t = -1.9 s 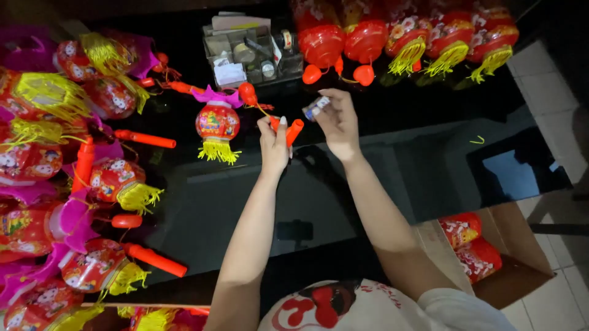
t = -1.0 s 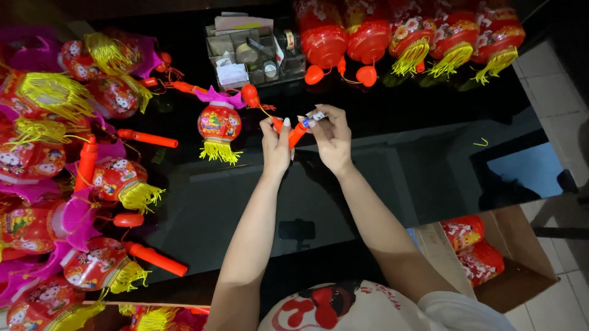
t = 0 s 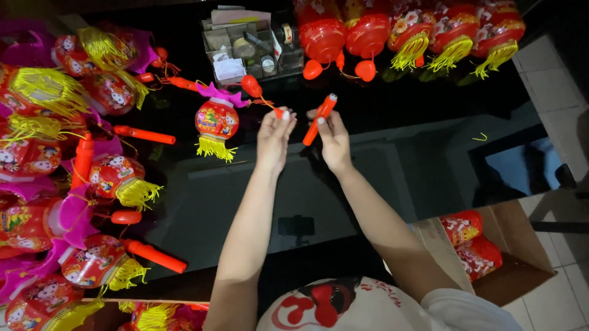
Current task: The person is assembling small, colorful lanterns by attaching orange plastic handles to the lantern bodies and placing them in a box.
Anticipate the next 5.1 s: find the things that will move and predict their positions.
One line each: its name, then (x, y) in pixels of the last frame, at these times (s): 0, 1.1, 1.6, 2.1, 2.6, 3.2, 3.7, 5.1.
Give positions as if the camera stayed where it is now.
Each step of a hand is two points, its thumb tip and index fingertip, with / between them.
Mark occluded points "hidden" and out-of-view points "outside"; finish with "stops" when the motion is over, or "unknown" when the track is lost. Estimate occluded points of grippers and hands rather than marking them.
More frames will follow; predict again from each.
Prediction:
orange plastic lantern handle: (319, 120) (300, 134) (301, 132) (300, 128) (301, 136) (299, 134) (297, 134) (309, 131)
left hand: (287, 114)/(284, 110) (285, 115)/(280, 110) (286, 116)/(281, 106) (288, 118)/(285, 106) (287, 119)/(286, 106) (289, 122)/(288, 107) (287, 123)/(287, 108) (245, 116)/(244, 113)
right hand: (321, 117)/(316, 111) (296, 135)/(296, 126) (295, 138)/(302, 126) (302, 131)/(300, 123) (301, 132)/(303, 125) (301, 131)/(297, 129) (297, 134)/(296, 130) (309, 121)/(299, 131)

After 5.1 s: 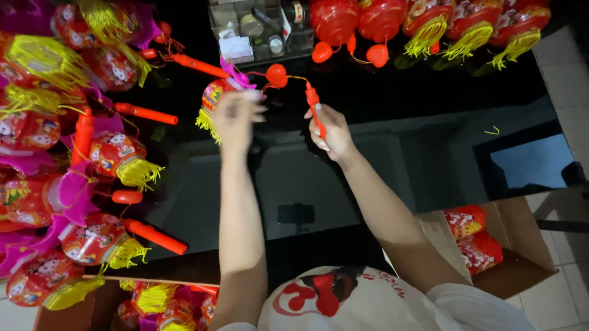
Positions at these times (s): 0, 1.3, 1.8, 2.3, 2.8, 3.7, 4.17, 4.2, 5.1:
red lantern with pink top and yellow tassel: (217, 96) (277, 110) (276, 108) (280, 112) (285, 107) (317, 162) (297, 143) (294, 140) (266, 137)
orange plastic lantern handle: (317, 116) (331, 107) (329, 108) (331, 107) (318, 107) (343, 147) (335, 129) (333, 127) (329, 128)
left hand: (252, 97)/(251, 94) (266, 100)/(251, 98) (257, 97)/(266, 93) (264, 101)/(262, 98) (291, 125)/(270, 87) (303, 185)/(310, 163) (282, 142)/(285, 124) (277, 135)/(283, 124) (325, 123)/(302, 106)
right hand: (318, 106)/(307, 116) (336, 95)/(319, 104) (330, 97)/(313, 99) (335, 97)/(318, 106) (310, 117)/(311, 99) (336, 172)/(332, 166) (339, 123)/(325, 110) (339, 119)/(322, 109) (330, 118)/(321, 120)

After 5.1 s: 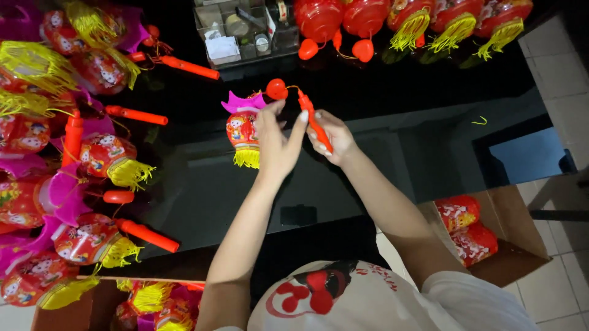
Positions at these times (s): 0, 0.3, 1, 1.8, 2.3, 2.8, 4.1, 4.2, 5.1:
orange plastic lantern handle: (316, 124) (313, 125) (311, 129) (301, 118) (296, 113) (301, 113) (293, 129) (289, 136) (293, 83)
blue and white battery: hidden hidden hidden hidden hidden hidden hidden (267, 113) (276, 126)
left hand: (307, 118)/(284, 102) (300, 105)/(306, 95) (295, 108)/(302, 99) (277, 101)/(283, 93) (274, 100)/(281, 92) (269, 99)/(277, 91) (257, 96)/(270, 94) (255, 97)/(267, 96) (275, 102)/(296, 99)
right hand: (316, 114)/(307, 117) (313, 115)/(310, 123) (308, 120)/(305, 125) (312, 112)/(311, 131) (311, 117)/(307, 127) (307, 121)/(309, 111) (296, 136)/(293, 132) (296, 146)/(290, 145) (294, 60)/(294, 64)

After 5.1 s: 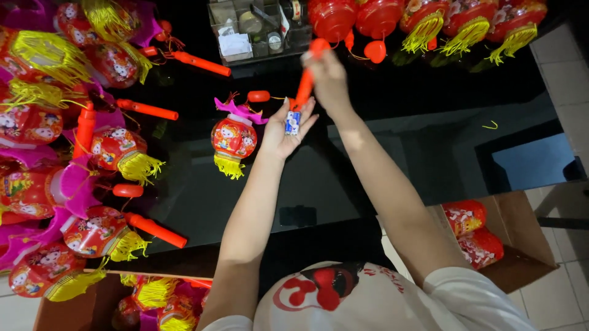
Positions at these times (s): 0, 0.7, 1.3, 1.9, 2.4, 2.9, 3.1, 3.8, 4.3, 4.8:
orange plastic lantern handle: (306, 81) (302, 115) (311, 106) (322, 114) (299, 112) (302, 112) (304, 112) (302, 108) stops
blue and white battery: (290, 123) (294, 111) (294, 116) stops
blue and white battery: (296, 123) hidden hidden (307, 98) stops
left hand: (286, 100)/(307, 98) (280, 97)/(290, 92) (284, 90)/(286, 90) (279, 91)/(283, 91) (276, 92)/(284, 89) (276, 91)/(284, 86) stops
right hand: (308, 58)/(307, 62) (292, 122)/(295, 103) (308, 109)/(312, 94) (311, 117)/(317, 106) (305, 121)/(302, 118) (305, 119)/(307, 112) (307, 117)/(311, 110) (306, 117)/(308, 109) stops

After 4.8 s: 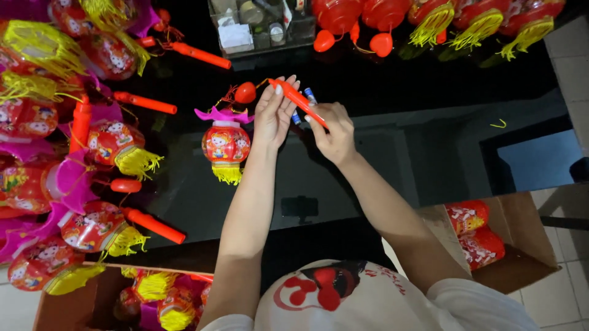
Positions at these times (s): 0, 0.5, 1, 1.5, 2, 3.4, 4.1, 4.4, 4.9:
red lantern with pink top and yellow tassel: (226, 144) (226, 144) (226, 144) (226, 144) (226, 144) (226, 144) (226, 144) (226, 144) (263, 133)
orange plastic lantern handle: (303, 104) (308, 105) (308, 106) (311, 106) (309, 104) (311, 105) (311, 113) (313, 119) (308, 116)
left hand: (280, 88)/(283, 79) (285, 88)/(288, 76) (284, 89)/(286, 76) (284, 90)/(282, 74) (287, 91)/(285, 73) (298, 99)/(293, 78) (299, 104)/(290, 86) (305, 111)/(295, 88) (274, 154)/(242, 107)
right hand: (306, 115)/(308, 108) (313, 113)/(316, 104) (315, 113)/(315, 104) (307, 117)/(319, 98) (307, 117)/(317, 98) (310, 113)/(311, 100) (305, 122)/(316, 100) (320, 118)/(306, 111) (311, 117)/(299, 111)

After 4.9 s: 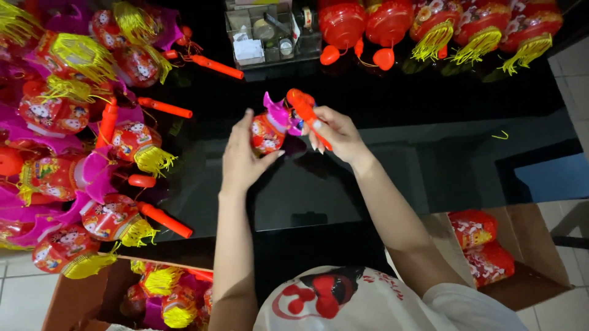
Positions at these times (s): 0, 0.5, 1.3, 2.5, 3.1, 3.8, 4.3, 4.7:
red lantern with pink top and yellow tassel: (267, 132) (267, 109) (271, 111) (286, 123) (287, 178) (214, 204) (153, 251) (183, 300)
orange plastic lantern handle: (310, 120) (328, 110) (325, 113) (321, 126) (322, 148) (255, 170) (171, 223) (201, 270)
left hand: (278, 156)/(249, 110) (254, 112)/(255, 103) (277, 143)/(251, 100) (282, 141)/(276, 109) (281, 200)/(291, 182) (214, 218)/(209, 188) (165, 260)/(159, 249) (181, 324)/(157, 324)
right hand: (313, 121)/(302, 116) (331, 100)/(315, 106) (331, 109)/(315, 103) (325, 115)/(316, 113) (337, 172)/(324, 169) (252, 162)/(248, 154) (187, 230)/(175, 212) (202, 278)/(192, 269)

